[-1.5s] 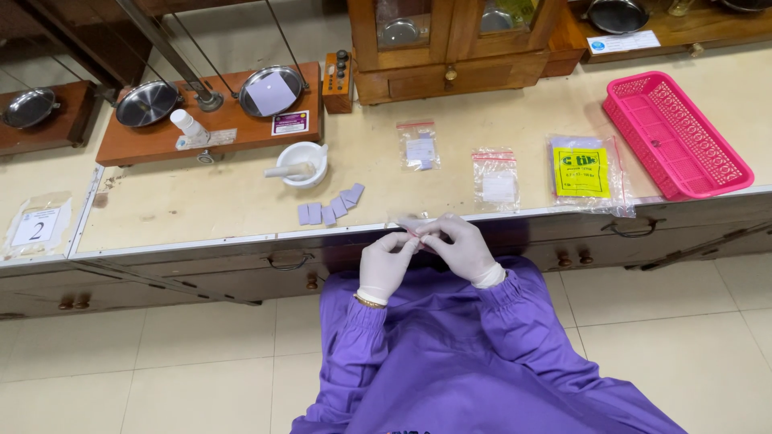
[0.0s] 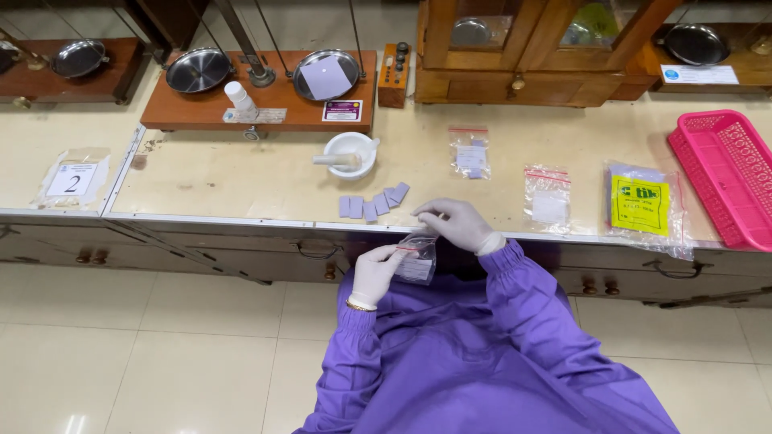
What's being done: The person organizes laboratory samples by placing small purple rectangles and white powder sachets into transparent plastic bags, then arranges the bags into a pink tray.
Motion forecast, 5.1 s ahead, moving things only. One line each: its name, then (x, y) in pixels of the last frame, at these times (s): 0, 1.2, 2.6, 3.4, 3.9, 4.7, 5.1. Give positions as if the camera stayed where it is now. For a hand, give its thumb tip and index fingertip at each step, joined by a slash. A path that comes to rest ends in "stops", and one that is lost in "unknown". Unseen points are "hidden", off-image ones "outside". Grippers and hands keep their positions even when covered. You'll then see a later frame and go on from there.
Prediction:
clear zip bag with red seal and white label: (416, 258) (400, 257) (405, 246) (407, 252) (383, 242) stops
small purple folded sachet: (401, 190) (408, 219) (413, 242) hidden hidden hidden hidden
small purple folded sachet: (391, 198) (391, 198) (391, 198) (391, 198) (391, 198) (384, 182) (385, 219)
left hand: (416, 250)/(415, 247) (396, 242)/(393, 238) (401, 232)/(399, 229) (407, 234)/(406, 231) (370, 235)/(372, 231) (362, 239)/(357, 232) (367, 238)/(361, 231)
right hand: (418, 217)/(414, 211) (416, 212)/(416, 209) (421, 240)/(416, 238) (424, 249)/(419, 251) (399, 209)/(395, 211) (387, 190)/(388, 182) (389, 219)/(379, 213)

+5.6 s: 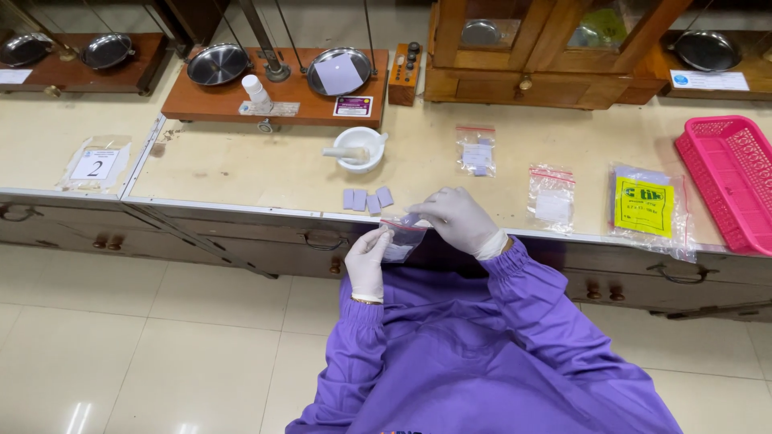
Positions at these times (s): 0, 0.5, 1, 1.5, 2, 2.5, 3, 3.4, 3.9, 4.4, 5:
clear zip bag with red seal and white label: (402, 239) (417, 255) (409, 251) (409, 252) (384, 244) (376, 245) (401, 244) (416, 249) (425, 256) (437, 260) (437, 257)
small purple folded sachet: (410, 221) (416, 245) (411, 247) hidden hidden hidden hidden hidden hidden hidden hidden
small purple folded sachet: (385, 197) (385, 197) (385, 197) (385, 197) (385, 197) (391, 197) (412, 213) (413, 229) (424, 244) hidden hidden
left hand: (391, 234)/(386, 226) (412, 238)/(408, 234) (397, 229)/(397, 228) (407, 234)/(405, 231) (373, 234)/(374, 231) (363, 233)/(362, 229) (389, 233)/(385, 229) (413, 232)/(407, 226) (416, 232)/(413, 230) (424, 228)/(430, 227) (433, 232)/(437, 227)
right hand: (417, 215)/(410, 212) (417, 239)/(421, 233) (417, 258)/(411, 238) (423, 254)/(421, 256) (394, 202)/(392, 198) (388, 197)/(390, 188) (413, 207)/(412, 199) (411, 224)/(414, 218) (428, 249)/(423, 233) (440, 249)/(435, 246) (448, 268)/(446, 267)

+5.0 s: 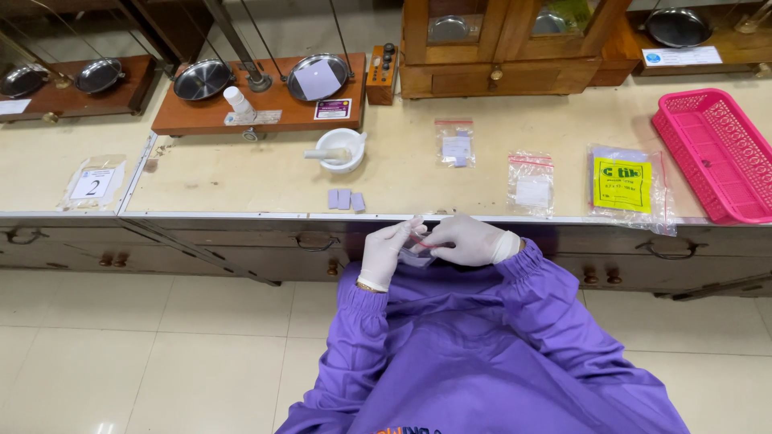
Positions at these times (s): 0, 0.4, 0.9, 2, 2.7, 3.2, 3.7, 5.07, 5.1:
clear zip bag with red seal and white label: (417, 247) (419, 243) (418, 238) (421, 246) (430, 242) (423, 239) (422, 240) (456, 154) (457, 152)
left hand: (411, 223)/(415, 218) (419, 232)/(416, 223) (416, 231)/(413, 222) (416, 237)/(417, 232) (431, 237)/(427, 229) (430, 236)/(428, 230) (437, 241)/(434, 233) (462, 185)/(449, 151) (470, 184)/(459, 148)
right hand: (429, 257)/(426, 256) (426, 241)/(424, 237) (419, 236)/(417, 228) (422, 240)/(423, 237) (440, 235)/(439, 234) (439, 237)/(438, 234) (435, 240)/(434, 238) (471, 140)/(475, 112) (471, 133)/(476, 106)

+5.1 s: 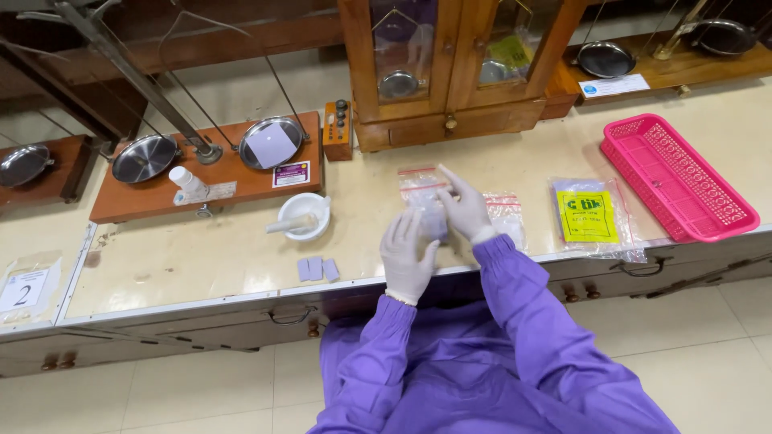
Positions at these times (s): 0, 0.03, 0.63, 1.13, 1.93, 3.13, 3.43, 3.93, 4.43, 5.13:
clear zip bag with red seal and white label: (505, 221) (505, 221) (505, 221) (499, 225) (440, 299) (399, 284) (376, 284) (378, 290) (372, 309) (362, 340)
left hand: (437, 242)/(419, 212) (444, 240)/(428, 207) (452, 242)/(435, 209) (450, 240)/(433, 208) (435, 312)/(429, 293) (381, 297)/(368, 301) (381, 305)/(378, 292) (387, 309)/(377, 299) (371, 314)/(371, 315) (367, 347)/(360, 331)
right hand: (438, 194)/(438, 167) (437, 186)/(438, 160) (514, 205)/(508, 197) (510, 217)/(510, 214) (458, 305)/(454, 308) (408, 280)/(405, 279) (384, 293)/(383, 290) (379, 313)/(376, 309) (379, 302)/(380, 305) (374, 323)/(369, 319)

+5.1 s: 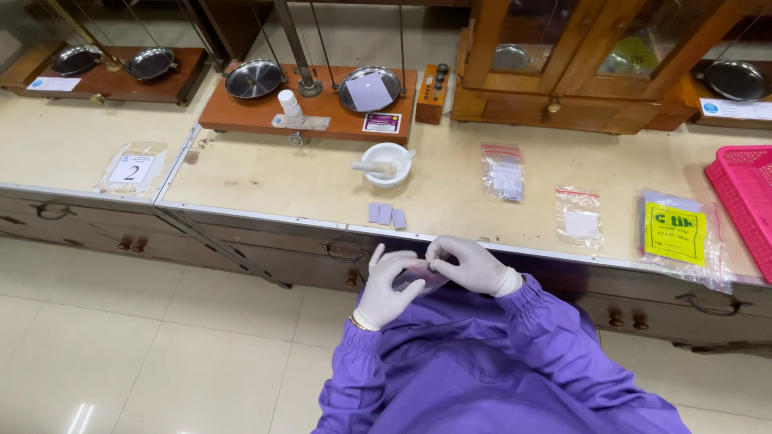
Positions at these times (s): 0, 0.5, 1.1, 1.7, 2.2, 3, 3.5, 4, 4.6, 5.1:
clear zip bag with red seal and white label: (421, 274) (394, 276) (384, 261) (402, 262) (406, 261) (407, 261) (406, 270) (409, 277) (406, 281) (413, 284)
small purple folded sachet: (399, 219) (396, 217) (409, 225) (415, 236) (407, 246) (408, 256) (410, 252) (411, 260) (404, 257) (412, 259)
left hand: (423, 282)/(421, 265) (388, 261)/(390, 259) (372, 250)/(379, 248) (396, 258)/(395, 252) (404, 257)/(400, 250) (402, 250)/(396, 245) (409, 254)/(405, 247) (414, 254)/(410, 252) (395, 245)/(395, 240) (410, 258)/(405, 251)
right hand: (433, 264)/(429, 260) (399, 213)/(394, 210) (406, 219)/(408, 213) (415, 227)/(416, 221) (406, 239)/(407, 234) (409, 249)/(410, 244) (409, 248)/(411, 244) (408, 253)/(410, 247) (411, 268)/(400, 244) (419, 260)/(409, 247)

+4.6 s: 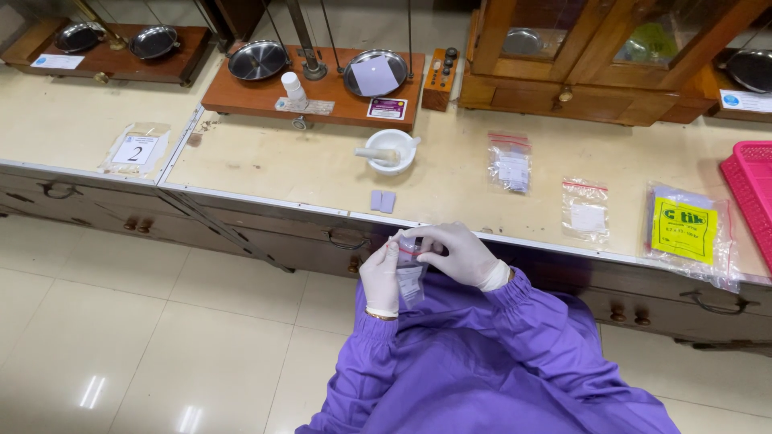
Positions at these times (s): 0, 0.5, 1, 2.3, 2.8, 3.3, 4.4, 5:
clear zip bag with red seal and white label: (409, 274) (416, 277) (420, 272) (404, 261) (387, 258) (373, 245) (402, 252) (401, 266)
small purple folded sachet: (387, 201) (387, 201) (387, 201) (387, 201) (387, 201) (387, 198) (401, 238) (397, 251)
left hand: (399, 237)/(399, 232) (415, 250)/(409, 243) (410, 248)/(408, 246) (393, 242)/(396, 238) (381, 246)/(382, 244) (368, 240)/(368, 236) (405, 242)/(399, 237) (406, 236)/(401, 234)
right hand: (415, 261)/(405, 237) (423, 253)/(413, 239) (427, 248)/(419, 239) (416, 265)/(412, 262) (399, 201)/(397, 196) (386, 206)/(390, 192) (406, 231)/(404, 229) (404, 257)/(401, 253)

